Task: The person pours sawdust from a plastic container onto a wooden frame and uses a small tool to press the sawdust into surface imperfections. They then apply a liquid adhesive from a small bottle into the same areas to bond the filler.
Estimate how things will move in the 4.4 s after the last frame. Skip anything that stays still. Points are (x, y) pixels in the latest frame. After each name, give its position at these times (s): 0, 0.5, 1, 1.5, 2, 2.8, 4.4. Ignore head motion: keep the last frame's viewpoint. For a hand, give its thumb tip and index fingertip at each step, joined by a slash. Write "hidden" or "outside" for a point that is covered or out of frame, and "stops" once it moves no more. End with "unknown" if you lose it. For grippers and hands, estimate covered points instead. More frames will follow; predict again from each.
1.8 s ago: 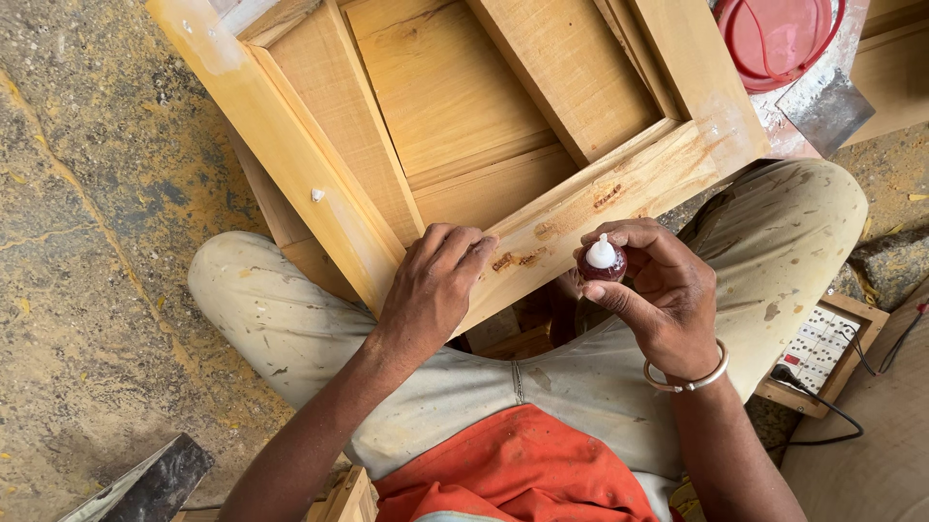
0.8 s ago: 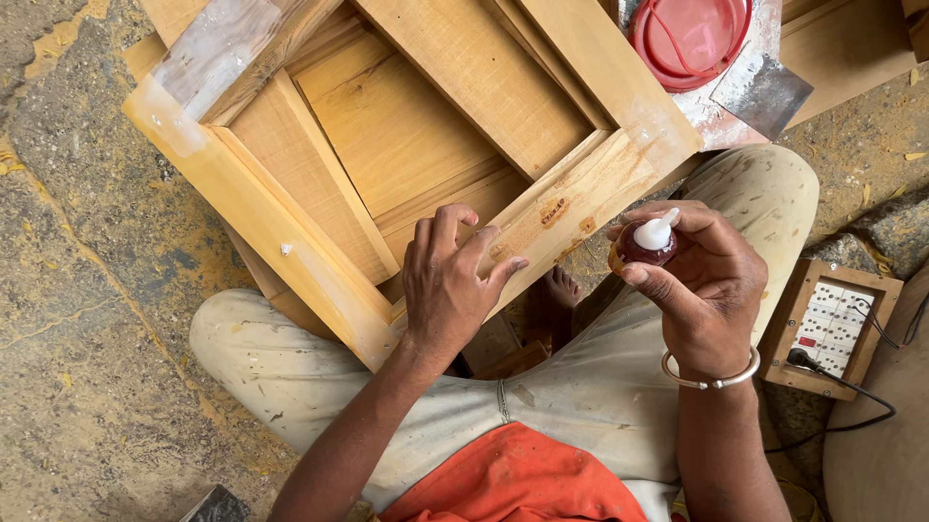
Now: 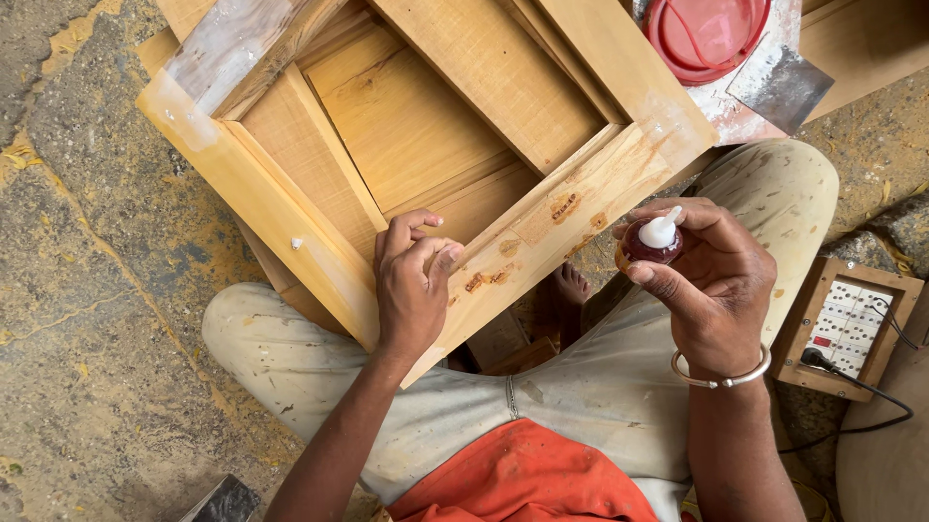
small dark red glue bottle with white nozzle: (652, 242) (645, 240) (639, 242) (623, 250) (567, 283) (550, 273) (375, 241)
left hand: (460, 250)/(457, 251) (468, 260)/(463, 261) (461, 279)/(469, 262) (442, 278)/(467, 252) (408, 250)/(405, 240) (436, 257)/(424, 240) (401, 261)/(379, 223)
right hand: (630, 268)/(653, 223) (623, 265)/(646, 225) (617, 267)/(643, 227) (605, 277)/(623, 233) (561, 300)/(560, 258) (555, 282)/(542, 253) (712, 172)/(734, 138)

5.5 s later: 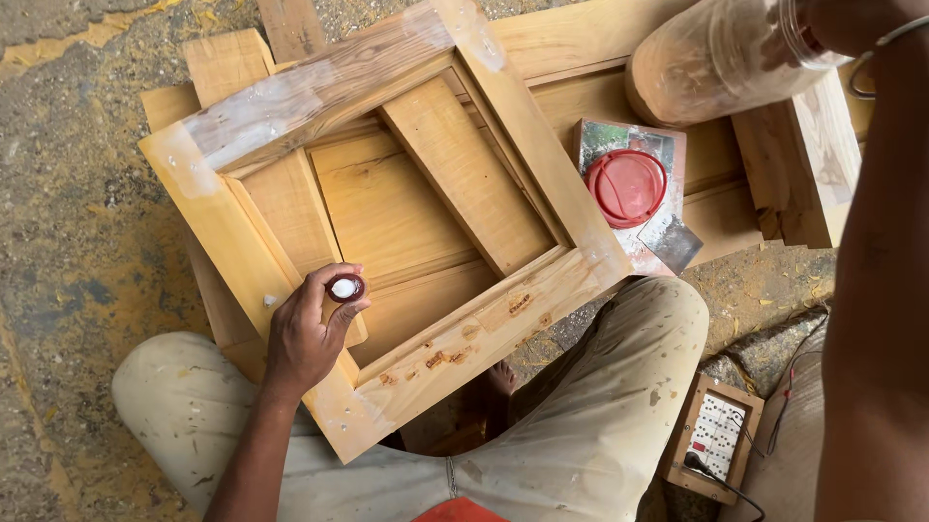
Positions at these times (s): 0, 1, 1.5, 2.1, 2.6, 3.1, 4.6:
small dark red glue bottle with white nozzle: (344, 289) (350, 286) (349, 285) (350, 299) (388, 377) (390, 376) (397, 368)
clear plastic jar of sawdust: (726, 61) (701, 75) (688, 83) (648, 89) hidden hidden hidden
left hand: (365, 300)/(345, 270) (371, 297)/(351, 267) (369, 296)/(347, 266) (370, 314)/(352, 279) (373, 405)/(388, 355) (371, 397)/(387, 354) (373, 387)/(392, 346)

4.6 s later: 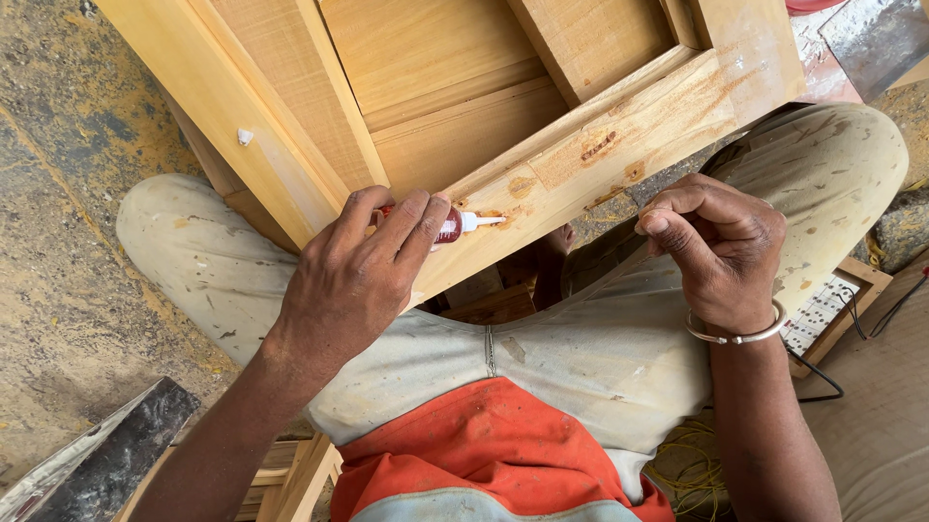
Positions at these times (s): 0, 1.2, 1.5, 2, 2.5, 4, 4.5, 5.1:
small dark red glue bottle with white nozzle: (440, 225) (450, 215) (449, 215) (451, 216) (462, 231) (438, 255) (300, 199) (309, 189)
left hand: (411, 247)/(431, 196) (425, 227)/(440, 186) (425, 229)/(442, 187) (429, 226)/(440, 187) (442, 251)/(452, 200) (430, 287)/(428, 226) (309, 228)/(293, 180) (316, 216)/(312, 171)
right hand: (647, 212)/(647, 223) (646, 214)/(647, 223) (648, 214)/(650, 223) (650, 213)/(651, 229) (647, 216)/(649, 225) (655, 214)/(658, 231) (565, 243)/(557, 234) (554, 237)/(529, 216)

